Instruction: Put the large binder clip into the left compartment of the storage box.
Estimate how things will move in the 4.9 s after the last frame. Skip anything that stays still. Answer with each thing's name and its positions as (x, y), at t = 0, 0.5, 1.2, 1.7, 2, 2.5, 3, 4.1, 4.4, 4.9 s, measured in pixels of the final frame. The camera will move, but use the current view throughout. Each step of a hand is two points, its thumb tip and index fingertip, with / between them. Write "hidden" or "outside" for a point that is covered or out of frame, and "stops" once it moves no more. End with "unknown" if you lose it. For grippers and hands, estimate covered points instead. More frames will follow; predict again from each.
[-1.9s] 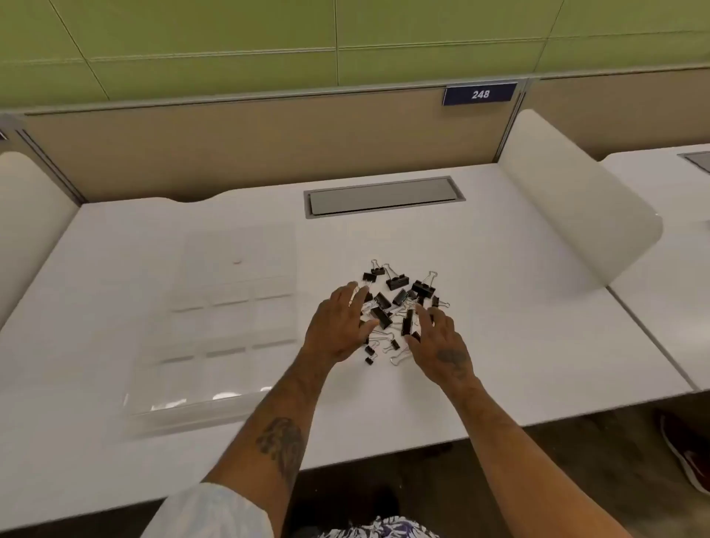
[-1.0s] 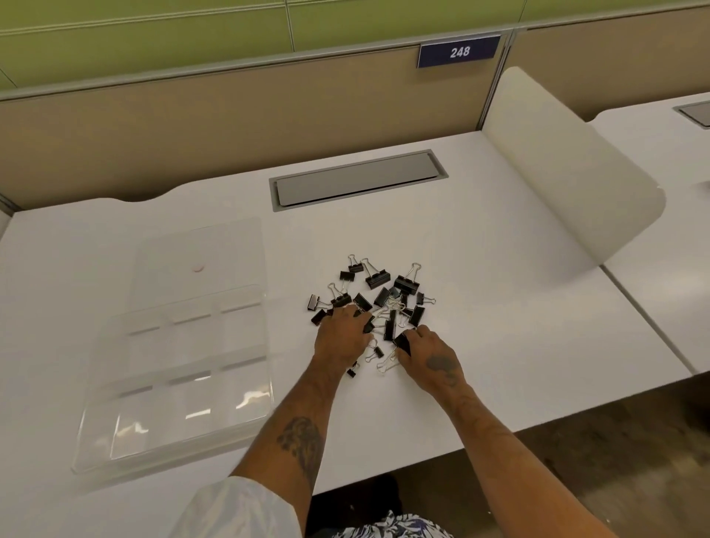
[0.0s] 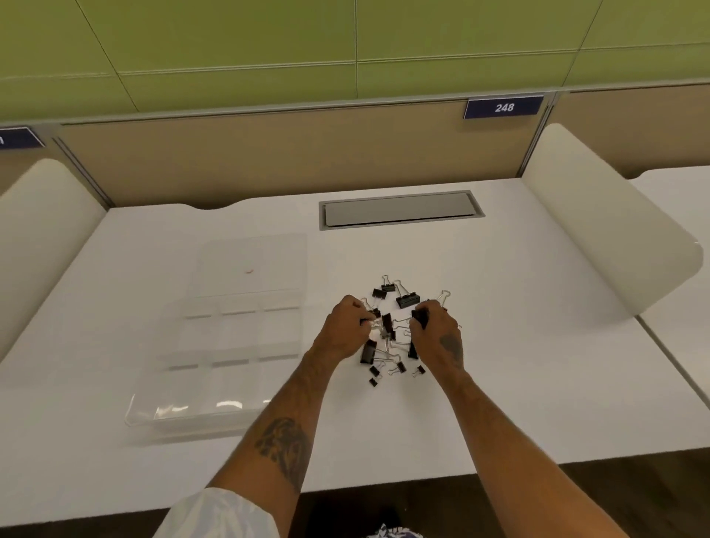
large black binder clip: (372, 315) (293, 302) (144, 311) (161, 328) (186, 337) (191, 337) stops
large black binder clip: (420, 317) (366, 299) (197, 319) (193, 341) (195, 349) stops
left hand: (367, 322)/(374, 317) (295, 302)/(297, 291) (128, 311)/(125, 306) (142, 320)/(147, 320) (173, 324)/(173, 329) (177, 311)/(167, 289) (226, 311)/(225, 277) (364, 361)/(355, 327) (360, 372)/(356, 333) (373, 366)/(367, 334)
right hand: (416, 320)/(418, 311) (359, 305)/(368, 293) (196, 313)/(193, 318) (186, 316)/(194, 321) (219, 308)/(225, 314) (215, 318)/(238, 300) (262, 320)/(301, 297) (415, 321)/(425, 304) (438, 308)/(448, 301) (440, 314)/(443, 310)

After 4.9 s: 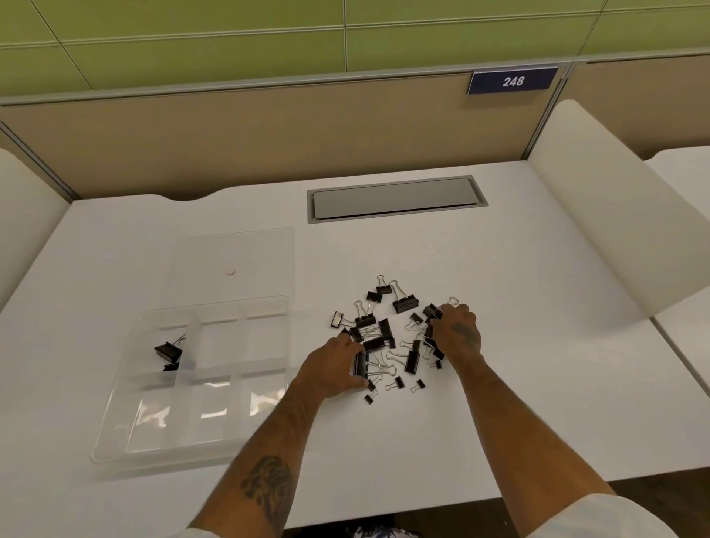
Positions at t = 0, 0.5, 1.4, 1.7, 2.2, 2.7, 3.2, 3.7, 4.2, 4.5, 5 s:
large black binder clip: (361, 365) (355, 363) (323, 326) (255, 314) (131, 330) (128, 340) (167, 332) (157, 337) stops
large black binder clip: (434, 312) (437, 308) (402, 298) (330, 304) (197, 334) (147, 356) (146, 359) (146, 359) hidden hidden hidden
left hand: (368, 382)/(362, 345) (367, 382)/(362, 348) (324, 332)/(324, 325) (241, 310)/(246, 304) (100, 333)/(105, 327) (96, 342)/(99, 337) (131, 341)/(133, 333) (135, 377)/(123, 338) (152, 357)/(146, 310) (218, 345)/(213, 296) (353, 324)/(342, 280)
right hand: (441, 320)/(444, 314) (438, 320)/(443, 306) (400, 309)/(400, 293) (337, 305)/(333, 294) (199, 332)/(201, 324) (160, 328)/(161, 338) (142, 343)/(155, 341) (151, 345)/(172, 341) (180, 326)/(210, 292) (260, 322)/(294, 293) (393, 316)/(414, 297)

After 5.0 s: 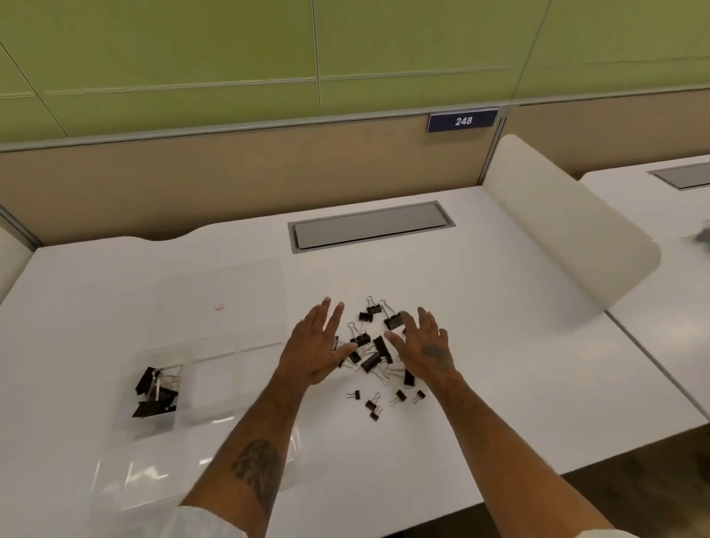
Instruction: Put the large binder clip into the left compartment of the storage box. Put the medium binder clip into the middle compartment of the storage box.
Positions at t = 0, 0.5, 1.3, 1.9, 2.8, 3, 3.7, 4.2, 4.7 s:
large black binder clip: (394, 321) (394, 321) (402, 315) (348, 312) (166, 391) (164, 394) (146, 397) hidden hidden
left hand: (354, 342)/(338, 302) (391, 331)/(381, 307) (404, 322)/(395, 313) (338, 313)/(341, 307) (144, 405)/(140, 391) (133, 431)/(113, 393) (136, 436)/(117, 397) (139, 408)/(123, 362) (235, 371)/(217, 325)
right hand: (389, 332)/(405, 312) (409, 320)/(405, 302) (412, 317)/(408, 301) (355, 304)/(352, 299) (171, 379)/(170, 383) (170, 381)/(167, 391) (159, 382)/(162, 367) (161, 387)/(192, 341) (263, 365)/(290, 326)

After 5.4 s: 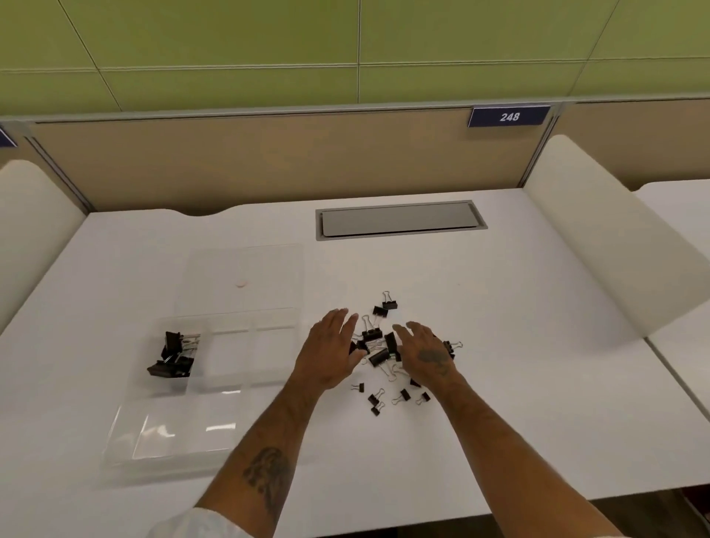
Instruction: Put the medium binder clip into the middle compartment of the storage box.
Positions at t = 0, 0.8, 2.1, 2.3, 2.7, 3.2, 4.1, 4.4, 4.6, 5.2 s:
medium black binder clip: (379, 357) (386, 357) (364, 320) (351, 322) (275, 321) (196, 341) (222, 358) stops
medium black binder clip: (392, 343) (394, 342) (408, 324) (391, 322) (321, 321) (233, 350) stops
left hand: (365, 349)/(352, 313) (393, 363)/(379, 345) (378, 323)/(371, 323) (353, 321)/(350, 313) (266, 320)/(270, 321) (178, 344)/(181, 342) (200, 341)/(200, 326) (206, 346)/(191, 311) (202, 350)/(199, 307) (313, 335)/(298, 293)
right hand: (406, 347)/(398, 324) (404, 343)/(392, 331) (418, 316)/(414, 318) (399, 315)/(398, 315) (325, 316)/(324, 314) (227, 342)/(227, 347) (246, 333)/(254, 332) (235, 350)/(258, 321) (236, 354)/(266, 319) (333, 347)/(357, 318)

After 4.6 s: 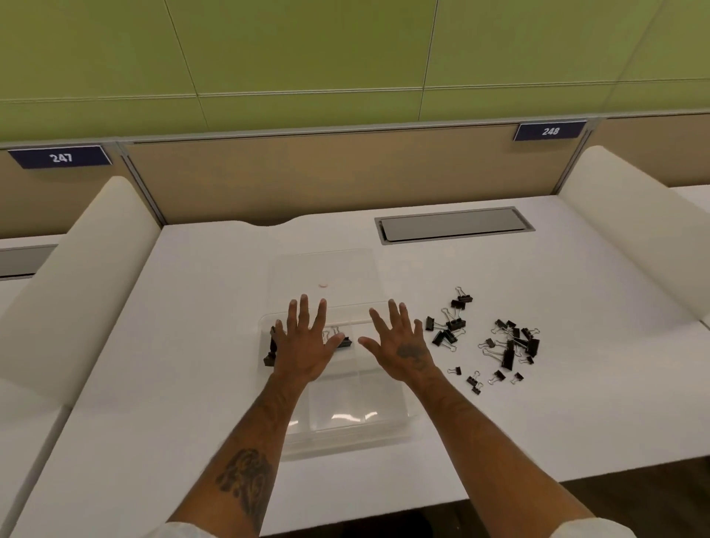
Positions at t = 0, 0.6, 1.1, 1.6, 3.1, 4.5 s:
medium black binder clip: (508, 359) (508, 359) (508, 359) (508, 355) (495, 334) (310, 325)
medium black binder clip: (532, 347) (532, 347) (534, 347) (536, 347) (561, 325) (342, 339)
left hand: (343, 331)/(319, 299) (432, 318)/(405, 283) (508, 345)/(481, 325) (520, 357)/(497, 348) (498, 340)/(499, 324) (308, 323)/(309, 319)
right hand: (363, 337)/(375, 308) (452, 327)/(453, 307) (530, 348)/(530, 330) (539, 352)/(535, 337) (555, 331)/(564, 317) (342, 327)/(346, 326)

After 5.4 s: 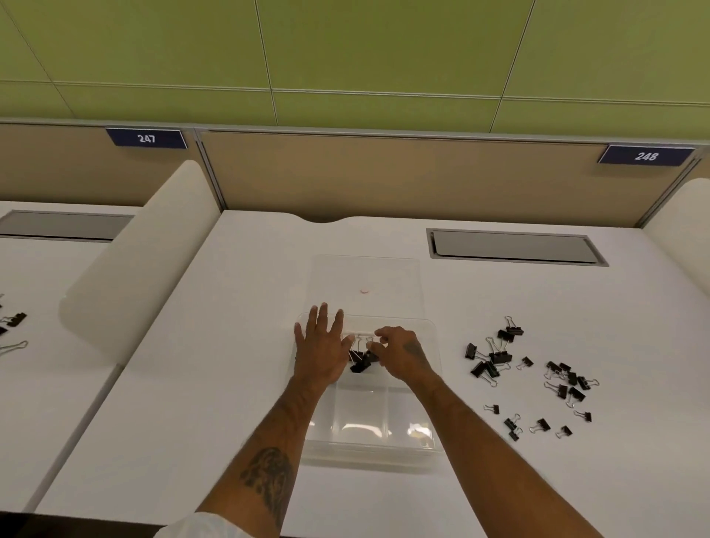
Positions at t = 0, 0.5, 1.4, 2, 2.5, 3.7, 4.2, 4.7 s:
medium black binder clip: (500, 357) (500, 357) (500, 357) (500, 357) (500, 358) (496, 351) (466, 321) (391, 337)
left hand: (351, 334)/(337, 314) (361, 343)/(343, 316) (477, 343)/(448, 316) (499, 359)/(483, 352) (502, 355)/(490, 348) (491, 352)/(485, 340) (464, 325)/(463, 316) (358, 349)/(342, 325)
right hand: (368, 342)/(374, 335) (375, 347)/(388, 317) (495, 358)/(497, 340) (508, 356)/(500, 349) (511, 352)/(499, 354) (510, 351)/(502, 352) (474, 317)/(473, 310) (397, 334)/(399, 327)

